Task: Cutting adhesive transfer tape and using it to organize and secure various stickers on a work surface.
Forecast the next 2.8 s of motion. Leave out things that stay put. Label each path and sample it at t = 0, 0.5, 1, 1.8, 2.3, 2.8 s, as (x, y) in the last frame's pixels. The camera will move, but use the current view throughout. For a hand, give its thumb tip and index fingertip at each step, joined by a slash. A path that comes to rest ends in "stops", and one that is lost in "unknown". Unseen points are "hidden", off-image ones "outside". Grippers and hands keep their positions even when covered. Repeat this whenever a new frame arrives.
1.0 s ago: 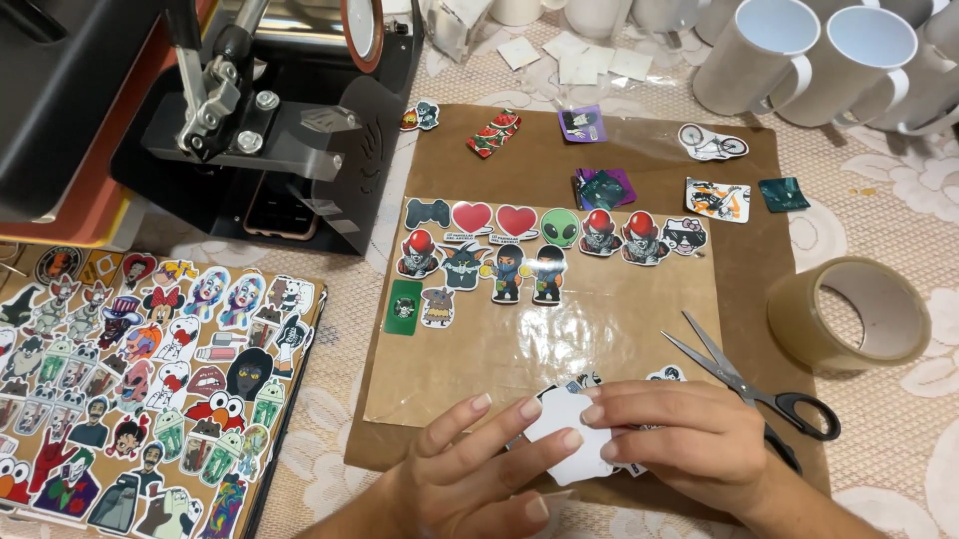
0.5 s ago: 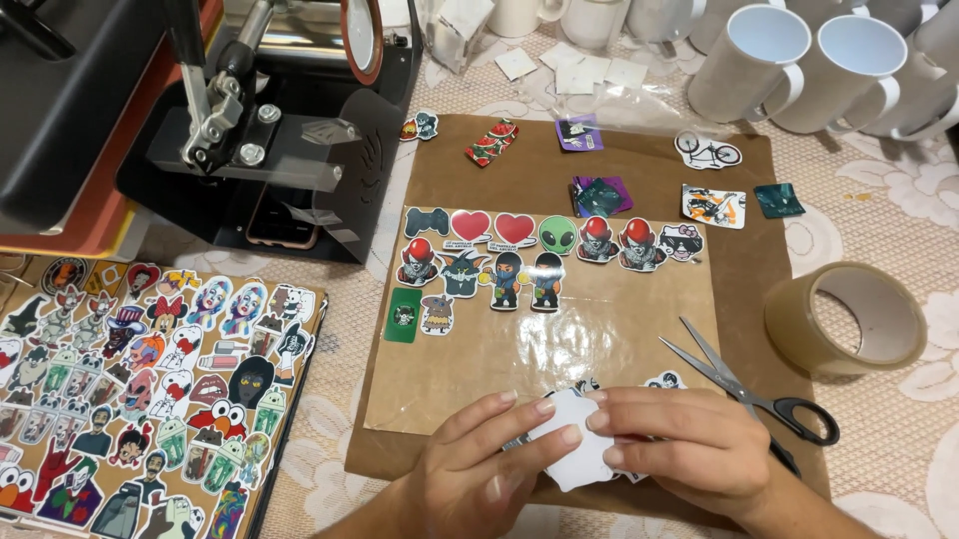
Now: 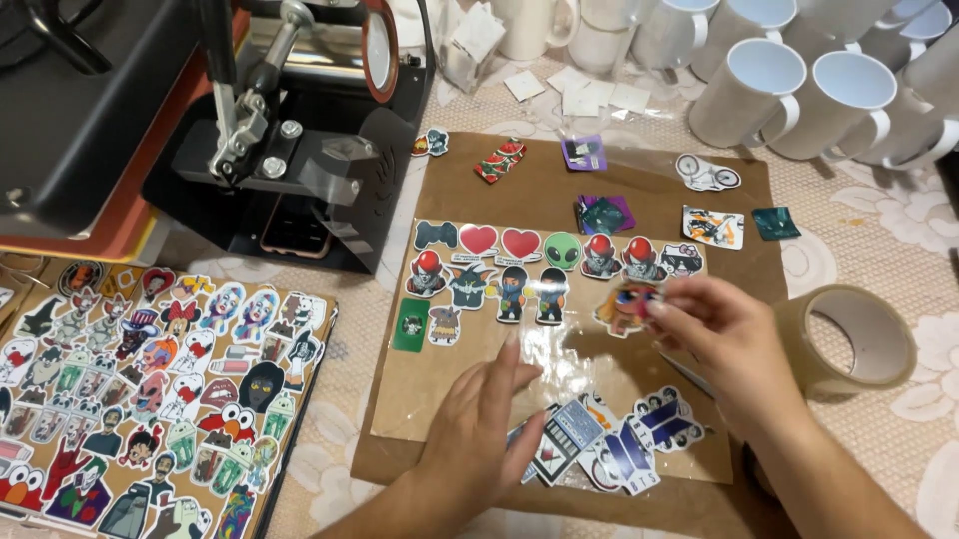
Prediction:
pink and orange cartoon character sticker: (629, 307) (590, 301) stops
black-handled scissors: (749, 414) (749, 414) (749, 414) (730, 407) (757, 414) (647, 467)
left hand: (546, 414)/(512, 346) (548, 422)/(519, 334) (546, 423)/(522, 336) (525, 387)/(531, 360) (530, 384)/(539, 363) (571, 410)/(578, 383)
right hand: (656, 313)/(656, 296) (601, 294)/(623, 271) (599, 300)/(606, 297) (707, 385)/(697, 359) (774, 455)/(764, 380) (608, 521)/(631, 472)

